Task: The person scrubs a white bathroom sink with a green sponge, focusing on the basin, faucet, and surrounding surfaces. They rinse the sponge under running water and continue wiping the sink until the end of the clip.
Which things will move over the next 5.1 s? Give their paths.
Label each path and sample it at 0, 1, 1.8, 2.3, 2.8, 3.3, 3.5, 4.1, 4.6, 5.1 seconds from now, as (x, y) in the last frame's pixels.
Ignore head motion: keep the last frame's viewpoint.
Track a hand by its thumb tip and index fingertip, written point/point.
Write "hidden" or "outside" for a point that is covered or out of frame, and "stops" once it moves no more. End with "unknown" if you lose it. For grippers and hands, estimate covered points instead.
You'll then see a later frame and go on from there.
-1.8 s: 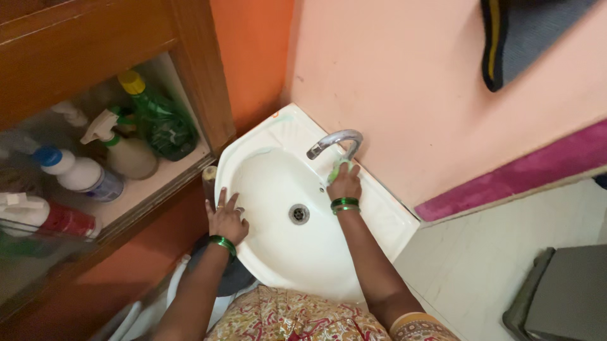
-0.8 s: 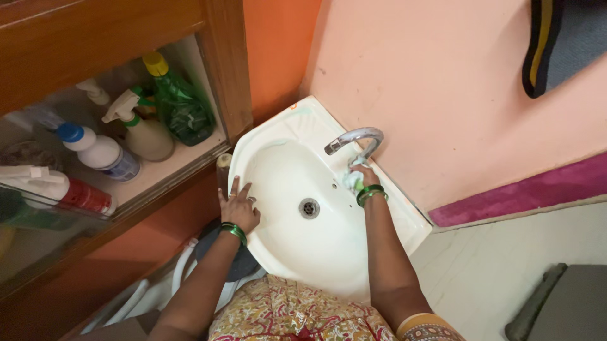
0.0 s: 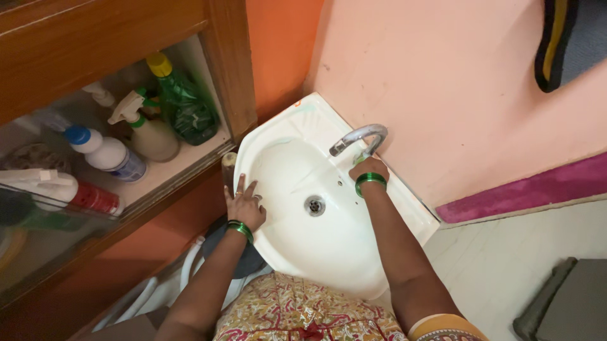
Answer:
green sponge: (360, 159) (319, 215) (307, 186) (317, 174) (322, 178) (328, 181) (328, 182) (319, 184) (310, 191) (321, 180)
left hand: (260, 208)/(258, 201) (320, 158)/(318, 175) (306, 186)/(303, 176) (318, 179)/(320, 171) (322, 187)/(317, 182) (327, 180)/(324, 173) (327, 179)/(323, 170) (316, 182)/(315, 175) (311, 186)/(307, 180) (321, 177)/(315, 171)
right hand: (356, 167)/(363, 167) (312, 204)/(310, 203) (323, 160)/(322, 169) (332, 142)/(332, 154) (329, 145)/(329, 156) (334, 121)/(333, 136) (363, 136)/(363, 136) (386, 169)/(383, 170) (319, 145)/(320, 155) (361, 162)/(356, 166)

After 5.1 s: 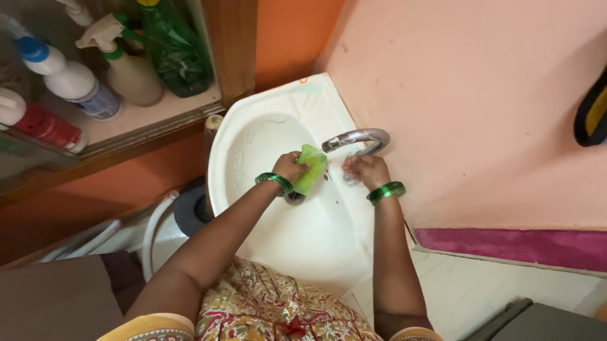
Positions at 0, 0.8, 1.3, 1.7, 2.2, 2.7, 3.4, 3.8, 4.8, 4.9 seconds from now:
green sponge: (309, 169) (289, 181) (309, 170) (296, 179) (283, 185) (282, 181) (304, 167) (312, 175) (278, 208) (264, 206)
left hand: (309, 166)/(305, 157) (287, 172)/(287, 164) (310, 164)/(306, 156) (294, 174)/(290, 169) (279, 179)/(277, 176) (277, 176)/(275, 174) (303, 160)/(299, 157) (306, 169)/(307, 165) (267, 211)/(276, 199) (256, 204)/(262, 195)
right hand: (355, 159)/(349, 162) (302, 139)/(299, 152) (336, 138)/(329, 144) (309, 139)/(342, 125) (293, 117)/(316, 93) (317, 151)/(306, 151) (332, 139)/(327, 139) (338, 122)/(333, 123) (242, 156)/(247, 123) (234, 175)/(239, 139)

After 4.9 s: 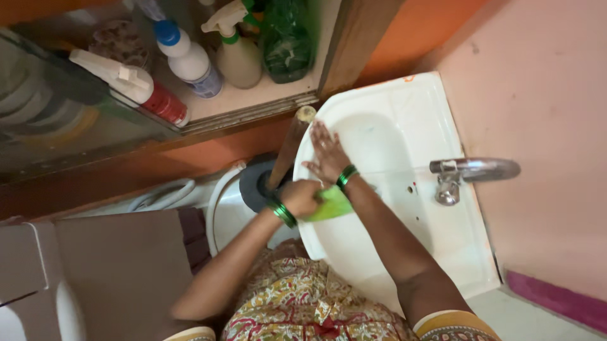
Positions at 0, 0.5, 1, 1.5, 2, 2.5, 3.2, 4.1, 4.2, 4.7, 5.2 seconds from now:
green sponge: (329, 204) (320, 155) (329, 178) (304, 168) (293, 156) (283, 143) (294, 163) (355, 176) (352, 180) (382, 156) (366, 151)
left hand: (321, 201)/(328, 191) (317, 146)/(318, 138) (326, 175)/(325, 166) (302, 163)/(302, 156) (287, 151)/(291, 145) (279, 138)/(282, 133) (290, 158)/(293, 152) (361, 167)/(358, 156) (368, 163)/(365, 159) (380, 148)/(376, 142) (358, 140)/(360, 141)
right hand: (302, 164)/(312, 128) (278, 207)/(303, 179) (359, 277)/(382, 260) (361, 222)/(361, 220) (397, 140)/(395, 142) (400, 122)/(399, 127) (376, 219)/(378, 218) (391, 133)/(388, 139) (386, 143)/(382, 151) (392, 271)/(393, 266) (397, 238)/(443, 227)

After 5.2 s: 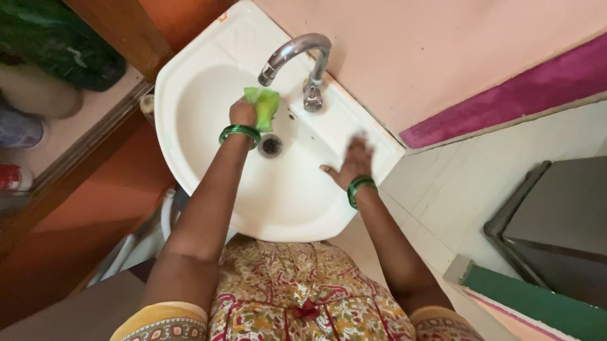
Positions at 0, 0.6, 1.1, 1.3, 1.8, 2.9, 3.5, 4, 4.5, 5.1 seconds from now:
green sponge: (263, 107) (261, 108) (264, 119) (263, 118) (258, 121) (265, 126) (249, 129) (256, 129) stops
chrome faucet knob: (312, 101) (312, 101) (311, 97) (314, 97) (315, 95) (311, 87) (312, 90) (310, 89) (315, 105) (312, 103)
left hand: (248, 101)/(253, 102) (253, 97)/(250, 104) (259, 110)/(252, 110) (256, 112)/(251, 110) (251, 114)/(246, 116) (258, 119)/(253, 116) (245, 120)/(239, 120) (252, 119)/(245, 118) (250, 121)/(243, 120) (251, 124)/(244, 122)
right hand: (321, 167)/(355, 135) (315, 105)/(324, 104) (303, 93)/(307, 98) (312, 90)/(310, 95) (315, 88)/(314, 94) (302, 102)/(314, 94) (310, 96)/(318, 103) (306, 89)/(318, 92) (309, 100)/(315, 101) (325, 89)/(314, 100)

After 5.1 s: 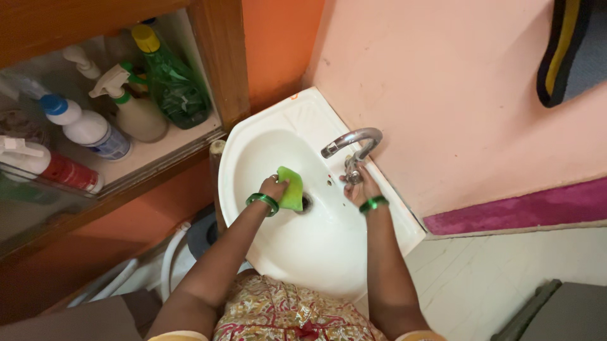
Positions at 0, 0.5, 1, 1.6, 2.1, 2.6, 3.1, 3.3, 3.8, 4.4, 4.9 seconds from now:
green sponge: (290, 188) (305, 207) (326, 221) (289, 245) (284, 242) (291, 239) (272, 228) (321, 226) (320, 229) (341, 231) (336, 235)
left hand: (288, 180)/(281, 177) (296, 207)/(295, 194) (261, 205)/(255, 186) (257, 210)/(249, 193) (258, 207)/(249, 195) (258, 210)/(249, 197) (257, 206)/(250, 193) (253, 207)/(248, 192) (250, 204)/(245, 182) stops
right hand: (360, 164)/(348, 170) (302, 210)/(308, 191) (336, 211)/(329, 207) (301, 259)/(289, 233) (297, 254)/(285, 236) (293, 249)/(287, 243) (278, 244)/(281, 229) (319, 241)/(319, 226) (317, 253)/(308, 236) (342, 245)/(333, 243) (346, 239)/(336, 237)

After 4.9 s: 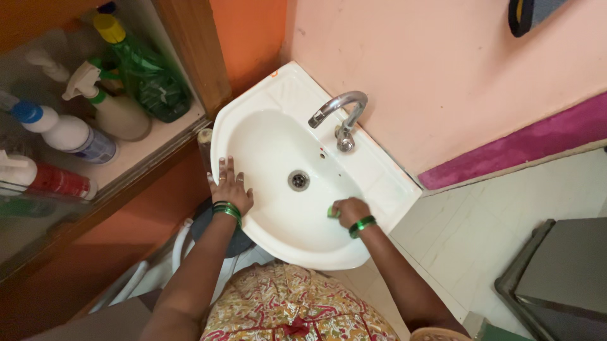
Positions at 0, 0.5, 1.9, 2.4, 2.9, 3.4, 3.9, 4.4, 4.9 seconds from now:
green sponge: (334, 212) (360, 151) (356, 194) (338, 229) (293, 220) (322, 240) (264, 235) (230, 188) (231, 149)
left hand: (249, 191)/(238, 172) (247, 191)/(238, 175) (245, 190)/(236, 176) (247, 188)/(238, 172) (249, 185)/(240, 169) (255, 189)/(238, 162) (194, 173)/(182, 163) (196, 172)/(200, 166) (241, 170)/(215, 148)
right hand: (344, 214)/(334, 213) (337, 175)/(342, 154) (367, 203)/(366, 193) (347, 240)/(349, 231) (296, 236)/(297, 222) (337, 251)/(334, 246) (278, 249)/(266, 238) (247, 201)/(232, 185) (243, 172)/(229, 148)

